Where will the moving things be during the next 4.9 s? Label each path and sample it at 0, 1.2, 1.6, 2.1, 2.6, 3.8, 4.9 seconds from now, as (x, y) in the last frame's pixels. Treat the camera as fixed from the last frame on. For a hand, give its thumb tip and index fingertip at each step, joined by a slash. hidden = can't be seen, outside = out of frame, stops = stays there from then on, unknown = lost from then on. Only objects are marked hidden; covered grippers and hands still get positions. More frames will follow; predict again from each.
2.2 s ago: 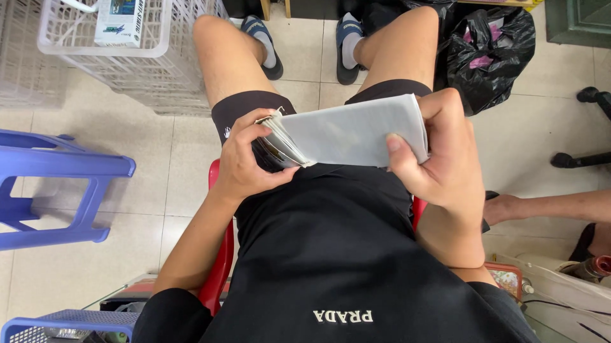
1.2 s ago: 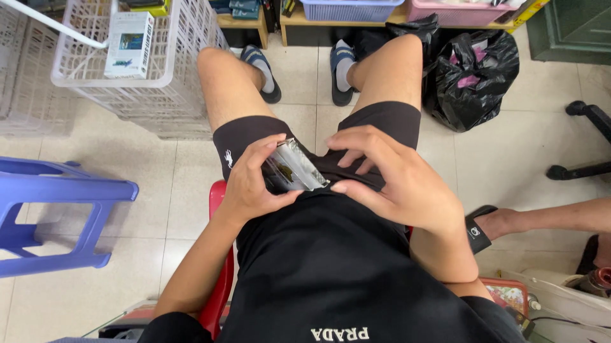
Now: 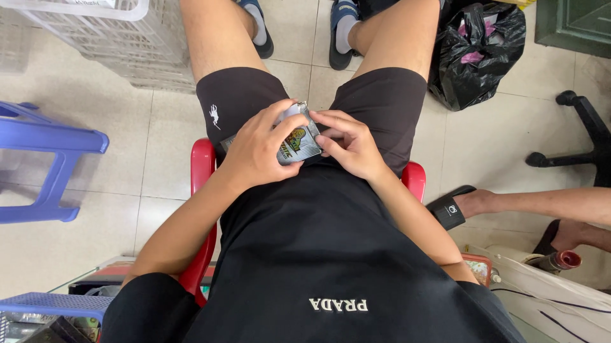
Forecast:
screen protector box labeled 17 PROMAX: (295, 139) (300, 139) (300, 138) (300, 139) (300, 140) (307, 140) (318, 148)
left hand: (300, 161)/(303, 122) (306, 162)/(307, 122) (306, 161)/(308, 122) (305, 163)/(307, 124) (305, 163)/(307, 126) (309, 164)/(314, 118) (296, 156)/(283, 145)
right hand: (320, 140)/(310, 114) (327, 145)/(320, 115) (322, 141)/(317, 112) (320, 148)/(317, 108) (324, 144)/(316, 111) (325, 127)/(316, 108) (329, 161)/(344, 145)

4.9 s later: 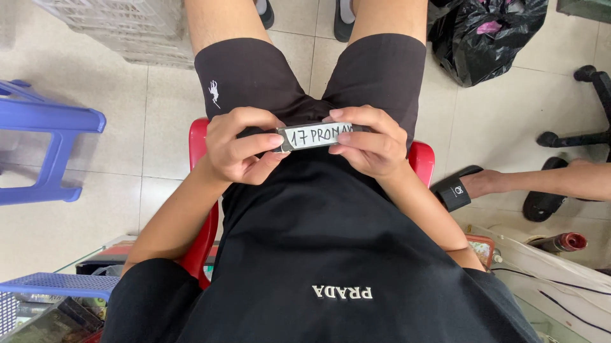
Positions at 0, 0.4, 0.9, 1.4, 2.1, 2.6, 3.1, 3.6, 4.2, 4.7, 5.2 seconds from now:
screen protector box labeled 17 PROMAX: (315, 136) (301, 126) (277, 131) (308, 8) outside outside hidden hidden hidden hidden hidden
left hand: (291, 144)/(276, 135) (281, 130)/(270, 130) (284, 139)/(274, 121) (303, 35)/(317, 18) (324, 11)/outside (337, 8)/outside (339, 11)/outside (335, 22)/(333, 10) (338, 113)/(331, 112) (350, 92)/(346, 90) outside
right hand: (327, 149)/(344, 133) (314, 136)/(323, 126) (341, 150)/(349, 102) (348, 54)/(347, 34) outside outside outside outside (265, 23)/outside outside outside

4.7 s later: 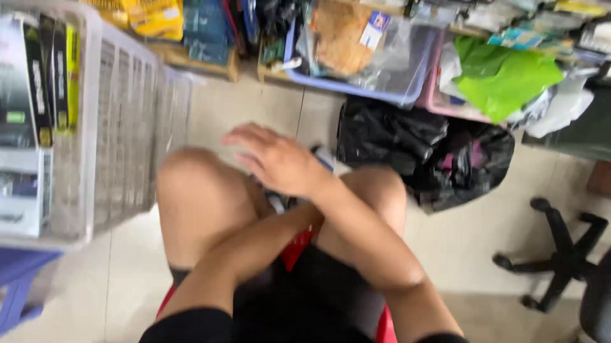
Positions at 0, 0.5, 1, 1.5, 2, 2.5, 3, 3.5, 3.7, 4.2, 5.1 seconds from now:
anti-static tempered glass box: (17, 84) (17, 84) outside (251, 194) (292, 312) outside outside outside (296, 307) (290, 307) outside
left hand: (334, 202)/(330, 193) (141, 111)/(134, 93) (22, 105)/outside (216, 241)/(182, 156) (256, 313)/(236, 283) outside/(271, 324) (219, 291)/(271, 291) (246, 327)/(279, 269) (255, 274)/(253, 270) (239, 270)/(251, 255) outside
right hand: (238, 149)/(222, 131) (281, 178)/(272, 156) (248, 197)/(234, 177) (326, 182)/(299, 137) (358, 237)/(340, 199) outside outside (349, 332)/(348, 298) (367, 297)/(360, 264) (345, 280)/(347, 255) (367, 274)/(337, 249)

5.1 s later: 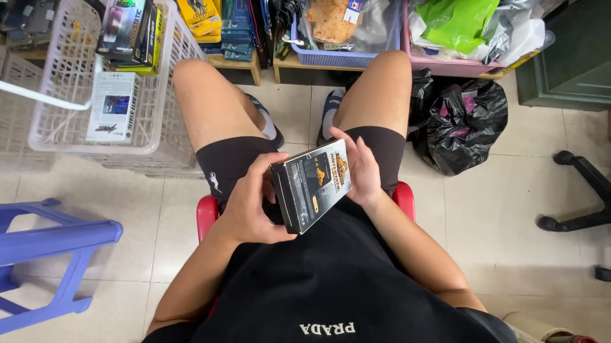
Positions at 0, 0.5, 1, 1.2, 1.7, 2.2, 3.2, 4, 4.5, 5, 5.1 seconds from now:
anti-static tempered glass box: (313, 185) (219, 179) (229, 147) (236, 172) (236, 175) (233, 188) stops
stack of white sleeves: hidden (342, 149) (367, 164) (365, 162) (370, 179) stops
white protector sleeve: hidden hidden hidden hidden (394, 168) (362, 199) (324, 189) (341, 194) (255, 157) (240, 134) (245, 134)
black glass screen protector: hidden hidden hidden hidden hidden hidden hidden (365, 185) (284, 137) (271, 119) (276, 122)
left hand: (301, 226)/(281, 153) (225, 242)/(194, 148) (186, 195)/(171, 124) (213, 204)/(192, 146) (206, 182)/(195, 148) (309, 219)/(334, 155) (328, 220)/(351, 163) (347, 216)/(374, 182) (246, 162)/(317, 150) (237, 138)/(280, 119) (242, 134)/(282, 119)
right hand: (356, 139)/(331, 128) (362, 143)/(356, 126) (380, 165)/(387, 151) (381, 168)/(393, 153) (418, 158)/(424, 146) (383, 185)/(403, 162) (359, 178)/(364, 164) (385, 156)/(385, 155) (328, 187)/(327, 138) (268, 220)/(242, 179) (273, 212)/(244, 172)

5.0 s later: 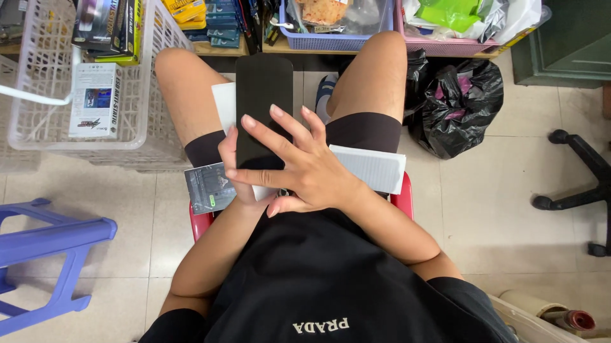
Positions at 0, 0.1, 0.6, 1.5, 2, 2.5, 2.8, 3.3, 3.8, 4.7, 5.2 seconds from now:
white protector sleeve: (232, 129) (237, 129) (264, 153) (304, 170) (310, 162) (311, 161) (310, 160) (313, 160) (314, 157) (311, 157) (307, 159)
black glass screen protector: (264, 112) (269, 115) (294, 138) (350, 151) (378, 113) (366, 116) (374, 118) (368, 125) (363, 128) (347, 148) (342, 135)
left hand: (229, 133)/(273, 112) (234, 129)/(276, 112) (259, 142)/(300, 141) (311, 159)/(316, 153) (318, 161)/(312, 152) (317, 161)/(309, 152) stops
right hand: (264, 219)/(235, 177) (269, 211)/(237, 169) (324, 170)/(276, 124) (352, 152)/(347, 134) (428, 99)/(445, 85) (411, 102)/(428, 90) (413, 105)/(431, 92) (399, 106)/(417, 94) (400, 111)/(419, 99) (387, 131)/(401, 116) (376, 137)/(393, 114)

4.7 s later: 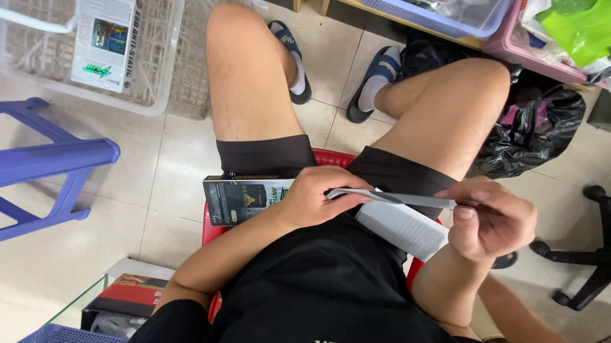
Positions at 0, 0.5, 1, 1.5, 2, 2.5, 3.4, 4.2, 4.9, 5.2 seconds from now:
anti-static tempered glass box: (250, 200) (250, 200) (250, 200) (250, 200) (251, 180) (276, 215) (273, 203) (294, 226) (270, 178) (273, 181)
stack of white sleeves: (402, 226) (402, 226) (402, 226) (402, 226) (402, 226) (402, 226) (402, 226) (402, 226) (401, 194) (405, 184)
white protector sleeve: (361, 195) (357, 198) (366, 226) (370, 227) (385, 191) (354, 209) (343, 230) (341, 241) hidden hidden
black glass screen protector: (406, 199) (417, 204) (377, 209) hidden hidden hidden hidden hidden hidden hidden
left hand: (366, 201)/(367, 189) (363, 203)/(363, 190) (361, 208)/(363, 192) (355, 224)/(359, 205) (279, 204)/(292, 163) (294, 222)/(275, 179) (295, 208)/(284, 177) (315, 221)/(313, 188) (300, 196)/(299, 132) (314, 194)/(300, 132)
right hand: (466, 205)/(489, 191) (461, 229)/(492, 207) (396, 249)/(404, 229) (383, 245)/(389, 210) (412, 206)/(433, 192) (384, 231)/(409, 217) (370, 253)/(392, 239) (348, 258)/(366, 239) (380, 211)/(392, 181) (422, 202)/(445, 181)

